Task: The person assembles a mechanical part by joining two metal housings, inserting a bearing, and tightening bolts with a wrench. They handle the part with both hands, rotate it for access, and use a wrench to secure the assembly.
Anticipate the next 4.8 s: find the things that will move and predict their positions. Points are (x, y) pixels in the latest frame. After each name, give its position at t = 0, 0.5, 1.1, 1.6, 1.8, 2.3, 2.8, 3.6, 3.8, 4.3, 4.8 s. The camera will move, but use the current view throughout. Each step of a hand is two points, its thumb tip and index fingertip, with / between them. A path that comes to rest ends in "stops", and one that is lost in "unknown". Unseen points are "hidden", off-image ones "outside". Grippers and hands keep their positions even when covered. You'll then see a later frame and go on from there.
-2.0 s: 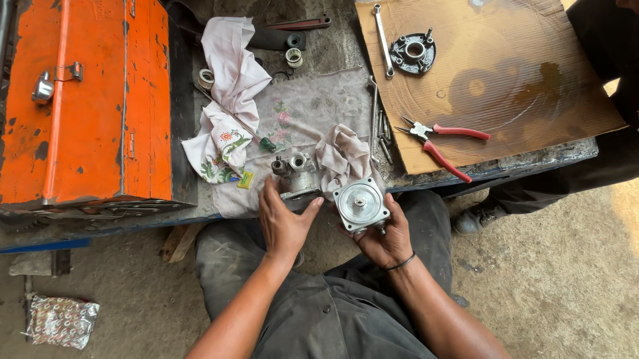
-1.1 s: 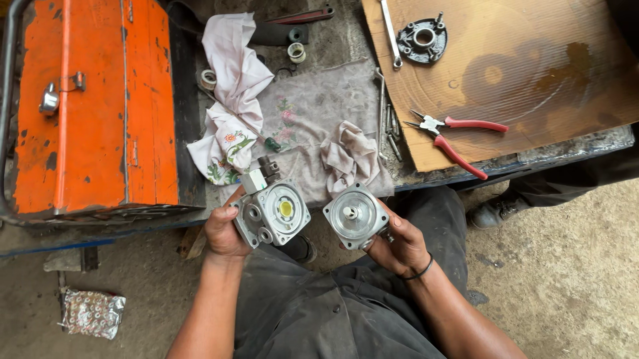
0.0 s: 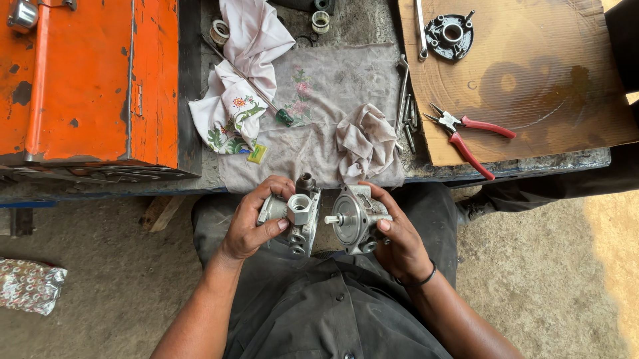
metal housing with hex port fitting: (293, 215) (292, 215) (291, 217) (294, 218) (296, 218) (304, 221) stops
metal housing with central stem: (359, 218) (355, 221) (357, 225) (357, 222) (357, 221) (352, 224) stops
left hand: (284, 227)/(290, 203) (281, 227)/(289, 205) (280, 229)/(286, 205) (285, 230)/(290, 206) (288, 230)/(293, 206) (297, 234)/(300, 210) stops
right hand: (384, 224)/(359, 186) (384, 238)/(355, 192) (384, 243)/(355, 196) (369, 250)/(360, 192) (360, 256)/(362, 191) (350, 264)/(359, 194) (348, 265)/(359, 194) (351, 267)/(356, 198) (359, 266)/(356, 197) stops

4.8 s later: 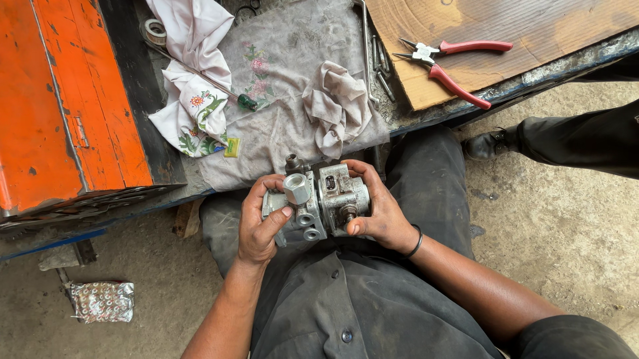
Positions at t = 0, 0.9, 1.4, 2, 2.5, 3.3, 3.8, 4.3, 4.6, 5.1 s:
metal housing with hex port fitting: (295, 205) (302, 205) (308, 204) (317, 203) (322, 206) (311, 194) (301, 188) (295, 173) (310, 159) (304, 195)
metal housing with central stem: (343, 197) (348, 198) (351, 198) (353, 196) (356, 199) (358, 180) (349, 181) (333, 187) (342, 178) (347, 187)
left hand: (287, 213)/(287, 188) (295, 214)/(293, 193) (304, 213)/(300, 191) (308, 199)/(306, 182) (290, 186)/(308, 177) (268, 196)/(286, 144) (254, 191)/(284, 138) (246, 137)/(303, 119) (282, 103)/(333, 115) (276, 174)/(300, 145)
right hand: (352, 233)/(344, 162) (358, 232)/(348, 164) (360, 233)/(350, 162) (364, 225)/(350, 161) (378, 210)/(350, 165) (398, 169)/(352, 142) (385, 170)/(346, 143) (347, 208)/(347, 145) (338, 213)/(360, 141) (357, 203)/(343, 145)

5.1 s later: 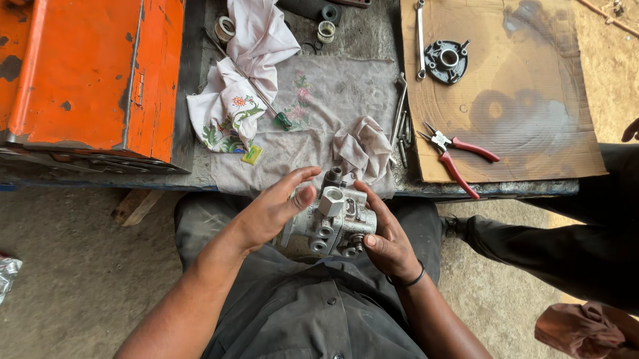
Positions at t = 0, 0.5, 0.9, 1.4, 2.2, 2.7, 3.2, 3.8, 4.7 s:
metal housing with hex port fitting: (316, 217) (309, 222) (306, 222) (304, 219) (293, 161) (292, 166) (291, 163) (292, 159) (311, 144)
metal housing with central stem: (354, 222) (350, 226) (348, 227) (347, 226) (328, 168) (324, 172) (324, 169) (327, 166) (339, 134)
left hand: (308, 192)/(318, 172) (320, 245)/(314, 187) (317, 246)/(312, 186) (314, 249)/(312, 186) (302, 187)/(301, 140) (302, 193)/(299, 141) (314, 190)/(271, 131) (304, 189)/(276, 128) (315, 150)/(317, 146)
right hand: (368, 239)/(355, 184) (361, 248)/(349, 189) (359, 249)/(346, 191) (354, 256)/(348, 188) (321, 201)/(330, 135) (316, 205)/(330, 141) (314, 203)/(335, 141) (329, 189)/(340, 145) (328, 149)/(341, 112)

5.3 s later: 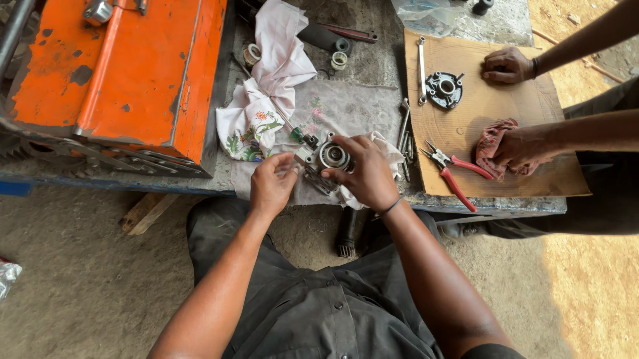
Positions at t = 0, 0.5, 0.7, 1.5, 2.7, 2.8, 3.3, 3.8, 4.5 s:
metal housing with hex port fitting: (312, 167) (332, 169) (330, 172) (328, 173) (331, 173) (331, 174) hidden hidden hidden
left hand: (298, 166)/(292, 151) (349, 178)/(336, 132) (345, 188)/(334, 135) (321, 191)/(337, 130) (325, 186)/(340, 130) stops
right hand: (326, 177)/(337, 141) (411, 170)/(412, 175) (406, 172)/(407, 176) (378, 180)/(381, 156) (341, 188)/(333, 172) (345, 186)/(336, 168) (332, 184)/(342, 176) stops

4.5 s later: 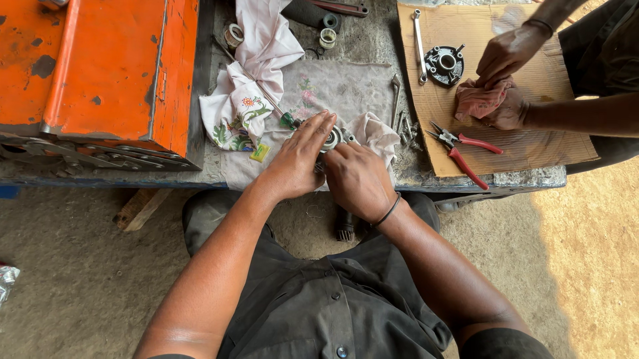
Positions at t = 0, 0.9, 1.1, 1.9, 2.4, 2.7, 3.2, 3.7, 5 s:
long steel bolt: (461, 28) (461, 28) (461, 28) (461, 28) (461, 28) (461, 28) (461, 28) (402, 81) hidden
left hand: (319, 173)/(331, 115) (317, 171)/(334, 117) (314, 172)/(333, 116) (318, 171)/(333, 116) (322, 171)/(332, 116) (318, 173)/(332, 116) (320, 171)/(332, 116) (330, 178)/(333, 114) (342, 164)/(305, 103)
right hand: (329, 170)/(334, 164) (324, 166)/(339, 168) (328, 169)/(337, 167) (329, 170)/(336, 168) (329, 171)/(335, 167) (327, 167)/(335, 165) (327, 167)/(335, 165) (405, 78)/(403, 85) (321, 114)/(316, 110)

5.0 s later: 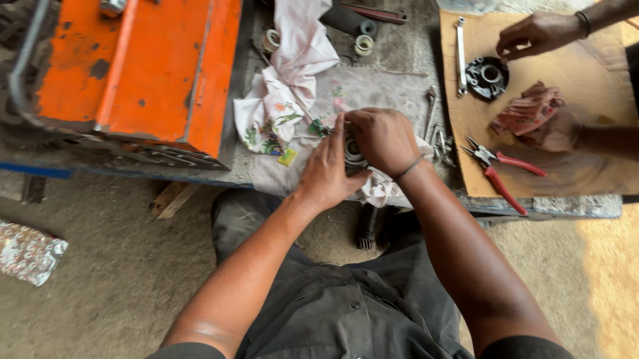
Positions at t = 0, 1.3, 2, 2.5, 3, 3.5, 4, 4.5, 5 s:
metal housing with hex port fitting: hidden hidden (354, 158) (352, 155) (342, 167) (337, 165) (337, 166) (343, 166) (344, 165)
metal housing with central stem: (354, 152) (363, 140) (356, 147) (354, 146) (341, 152) (337, 149) (336, 151) (344, 152) (344, 151)
left hand: (369, 174)/(336, 112) (372, 172)/(343, 112) (375, 173)/(333, 111) (372, 172)/(332, 114) (361, 171)/(326, 112) (355, 170)/(323, 112) (354, 170)/(321, 112) (361, 172)/(325, 114) (364, 172)/(328, 114)
right hand: (351, 123)/(347, 119) (356, 112)/(373, 118) (343, 115)/(367, 122) (347, 122)/(360, 120) (335, 123)/(343, 122) (329, 120)/(341, 122) (330, 124)/(337, 122) (335, 125)/(344, 124) (338, 122)/(347, 123)

